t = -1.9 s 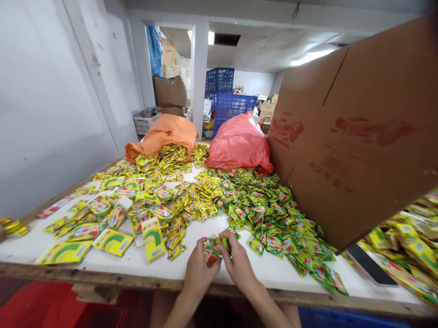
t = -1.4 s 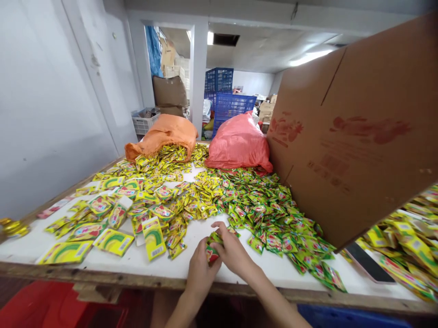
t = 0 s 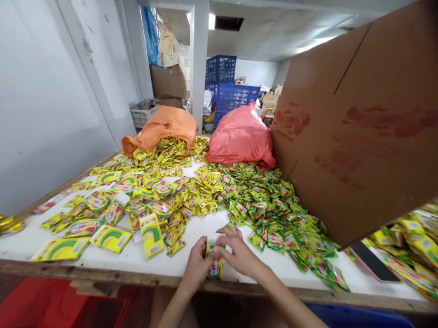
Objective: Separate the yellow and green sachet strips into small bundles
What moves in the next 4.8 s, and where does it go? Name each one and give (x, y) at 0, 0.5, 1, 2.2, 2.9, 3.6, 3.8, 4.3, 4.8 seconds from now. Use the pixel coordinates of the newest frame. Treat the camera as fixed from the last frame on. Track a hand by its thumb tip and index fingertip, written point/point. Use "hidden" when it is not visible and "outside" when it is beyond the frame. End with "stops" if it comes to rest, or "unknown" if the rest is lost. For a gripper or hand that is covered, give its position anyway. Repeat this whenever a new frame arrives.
small yellow-green carton: (152, 236) (152, 236) (152, 236) (153, 229) (152, 252) (209, 245) (206, 250) (213, 260) (213, 259)
bunch of yellow and green sachets: hidden hidden hidden hidden (203, 218) (226, 236) (227, 243) (225, 231) (221, 238)
left hand: (219, 249)/(215, 243) (216, 251)/(215, 249) (214, 251)/(218, 248) (162, 233)/(141, 222) (160, 247)/(158, 239) (219, 238)/(215, 233) (217, 242)/(214, 238) (227, 259)/(222, 256) (225, 259)/(223, 257)

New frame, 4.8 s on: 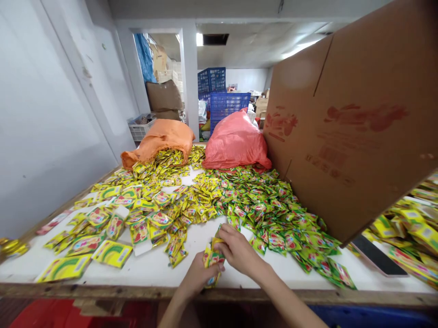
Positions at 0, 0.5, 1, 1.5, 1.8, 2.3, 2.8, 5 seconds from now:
bunch of yellow and green sachets: (218, 243) (218, 242) (210, 254) (214, 250) hidden hidden hidden hidden
left hand: (224, 265)/(222, 263) (223, 265)/(221, 262) (222, 269)/(222, 266) (223, 263)/(223, 253) (221, 263)/(219, 252) (221, 264)/(217, 244) (216, 261)/(214, 262) (132, 244)/(128, 235)
right hand: (218, 243)/(218, 247) (220, 248)/(217, 250) (210, 245)/(207, 250) (214, 246)/(214, 250) (217, 253)/(214, 252) (219, 258)/(217, 256) (225, 259)/(222, 254) unknown

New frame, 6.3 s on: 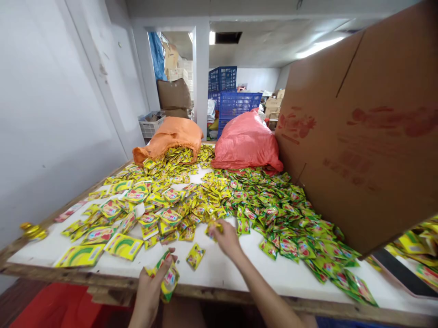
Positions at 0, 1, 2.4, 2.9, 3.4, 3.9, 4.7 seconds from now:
small yellow-green carton: (166, 277) (229, 265) (232, 265) (230, 267) (227, 266) (230, 268) (228, 270)
bunch of yellow and green sachets: (214, 229) hidden (232, 244) (229, 246) (225, 246) hidden hidden
left hand: (174, 257)/(169, 247) (234, 257)/(228, 243) (242, 260)/(238, 241) (240, 260)/(237, 244) (238, 259)/(232, 240) (240, 260)/(234, 239) (224, 259)/(226, 254)

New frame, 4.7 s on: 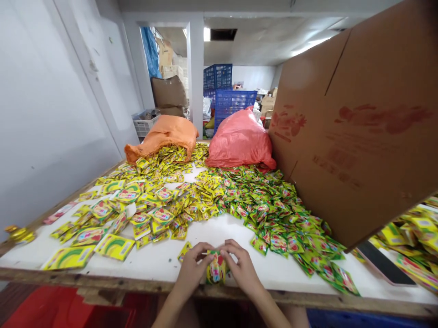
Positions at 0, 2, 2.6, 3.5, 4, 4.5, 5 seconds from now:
small yellow-green carton: (118, 223) (122, 247) (135, 243) (196, 258) (213, 262) (208, 259) (206, 263)
bunch of yellow and green sachets: hidden hidden (186, 268) (216, 261) (217, 245) hidden hidden
left hand: (214, 256)/(215, 251) (118, 266)/(132, 245) (140, 247)/(132, 235) (201, 252)/(200, 244) (216, 260)/(218, 248) (215, 256)/(216, 241) (209, 254)/(204, 247)

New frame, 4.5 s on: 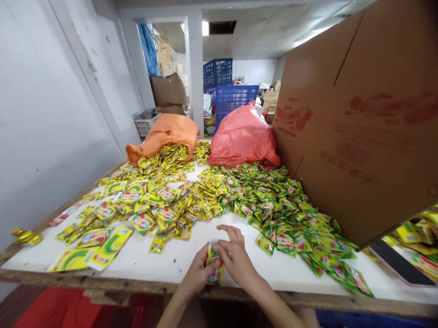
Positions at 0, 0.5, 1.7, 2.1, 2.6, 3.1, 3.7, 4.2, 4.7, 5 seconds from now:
small yellow-green carton: (142, 222) (142, 222) (142, 222) (142, 222) (142, 222) (142, 222) (157, 227) (168, 230) (202, 252) (203, 255)
bunch of yellow and green sachets: hidden hidden hidden hidden hidden hidden (213, 210) (233, 245) (235, 250) (243, 261)
left hand: (221, 258)/(221, 241) (214, 256)/(210, 249) (210, 248)/(211, 248) (209, 254)/(212, 251) (190, 246)/(188, 247) (175, 220)/(173, 210) (163, 227)/(157, 216) (168, 232)/(166, 226) (206, 247)/(203, 239) (209, 250)/(209, 245)
right hand: (219, 247)/(216, 252) (222, 252)/(221, 244) (216, 247)/(214, 250) (218, 252)/(214, 254) unknown

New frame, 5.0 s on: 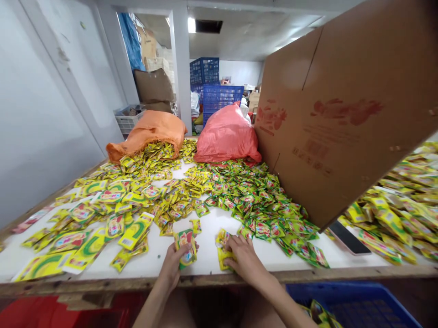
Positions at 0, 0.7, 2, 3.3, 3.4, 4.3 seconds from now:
small yellow-green carton: (185, 247) (190, 250) (201, 255) (198, 258) stops
bunch of yellow and green sachets: (224, 250) (229, 251) (203, 237) hidden hidden hidden
left hand: (192, 242)/(193, 238) (197, 242)/(200, 242) (211, 256)/(210, 260) (209, 253)/(208, 238) (208, 253)/(207, 237) (198, 249)/(188, 236)
right hand: (229, 259)/(226, 251) (237, 264)/(229, 250) (206, 238)/(206, 240) (203, 246)/(202, 244) (205, 245)/(204, 244) (200, 246)/(198, 243)

